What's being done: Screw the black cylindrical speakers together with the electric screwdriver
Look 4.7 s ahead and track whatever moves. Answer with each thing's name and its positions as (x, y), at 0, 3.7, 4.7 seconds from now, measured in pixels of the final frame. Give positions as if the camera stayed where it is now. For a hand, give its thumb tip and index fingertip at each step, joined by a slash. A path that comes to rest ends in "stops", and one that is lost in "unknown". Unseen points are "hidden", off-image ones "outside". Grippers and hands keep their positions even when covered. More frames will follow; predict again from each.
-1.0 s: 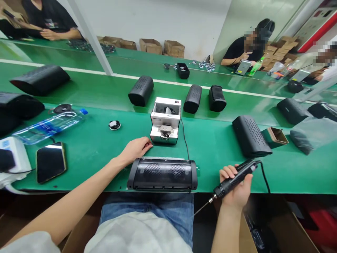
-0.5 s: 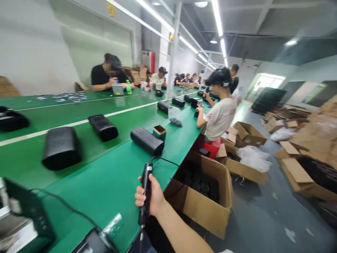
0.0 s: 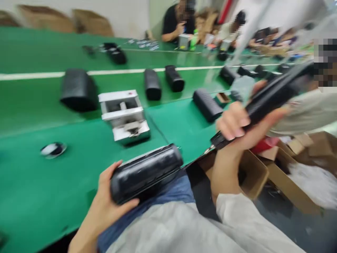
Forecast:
black electric screwdriver: (263, 104) (146, 177) (102, 68)
right hand: (280, 115)/(249, 93) (133, 179)/(141, 164) (76, 83)/(96, 78)

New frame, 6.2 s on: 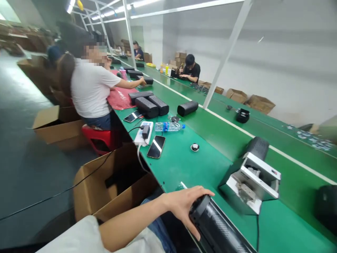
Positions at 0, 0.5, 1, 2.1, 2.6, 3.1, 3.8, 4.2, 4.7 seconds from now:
black cylindrical speaker: (219, 231) (218, 232) (200, 132) (241, 141) stops
black cylindrical speaker: (256, 149) (256, 149) (256, 149) hidden hidden (207, 197) (210, 207) (219, 216) (216, 210)
left hand: outside/(214, 197) (194, 238)/(207, 191) (197, 139)/(191, 125) unknown

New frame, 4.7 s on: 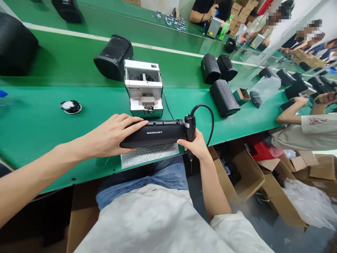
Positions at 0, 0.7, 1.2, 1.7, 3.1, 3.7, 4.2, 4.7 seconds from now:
black electric screwdriver: (190, 134) (259, 125) outside outside hidden (43, 28) outside outside
black cylindrical speaker: (154, 134) (152, 143) (153, 143) (150, 143) (148, 144) (147, 143) (154, 141) (153, 143)
left hand: (136, 145)/(148, 123) (136, 158)/(138, 142) (143, 160)/(124, 126) (143, 159)/(123, 125) (145, 160)/(124, 126) (146, 161)/(129, 129) stops
right hand: (176, 141)/(183, 134) (249, 131)/(245, 122) outside/(150, 18) outside/(147, 5) (3, 23)/outside (15, 69)/(62, 73) outside outside/(142, 18)

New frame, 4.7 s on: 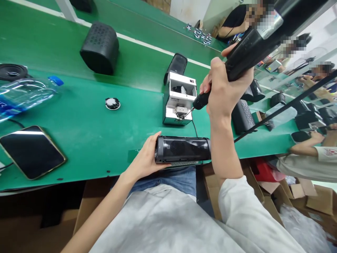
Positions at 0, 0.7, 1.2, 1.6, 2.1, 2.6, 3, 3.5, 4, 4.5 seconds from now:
black electric screwdriver: (245, 53) (229, 80) (197, 93) (218, 75) (256, 42) (254, 42) (252, 41) (286, 67) (280, 53) (275, 38)
right hand: (223, 52)/(221, 57) (185, 85)/(197, 85) (162, 105)/(186, 108) unknown

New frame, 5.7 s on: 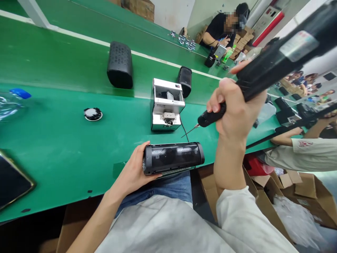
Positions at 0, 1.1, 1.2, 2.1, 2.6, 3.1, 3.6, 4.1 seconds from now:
black electric screwdriver: (269, 69) (242, 110) (242, 110) (223, 57) (249, 53) (219, 50) (277, 88) (290, 85)
right hand: (220, 72)/(231, 74) (210, 114)/(220, 113) (209, 114)/(219, 113) (193, 53)/(202, 60) (203, 48)/(209, 64) (187, 49)/(196, 60) (244, 81)/(257, 78) (280, 59)/(285, 65)

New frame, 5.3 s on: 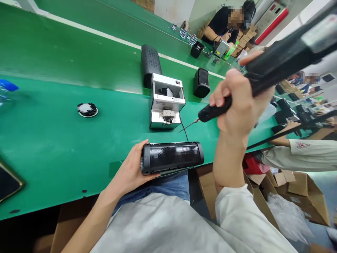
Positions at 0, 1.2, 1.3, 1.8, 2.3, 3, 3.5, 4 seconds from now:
black electric screwdriver: (274, 67) (258, 116) (256, 115) outside (230, 53) hidden (326, 110) (242, 57)
left hand: (158, 170)/(149, 141) (152, 166)/(144, 143) (154, 168)/(146, 143) (157, 170)/(149, 142) (158, 171)/(149, 141) (162, 174)/(148, 139) (160, 172)/(147, 138) (160, 172)/(147, 138)
right hand: (229, 66)/(241, 66) (228, 114)/(234, 116) (227, 114)/(234, 116) (264, 65)/(280, 73) (193, 53)/(202, 63) unknown

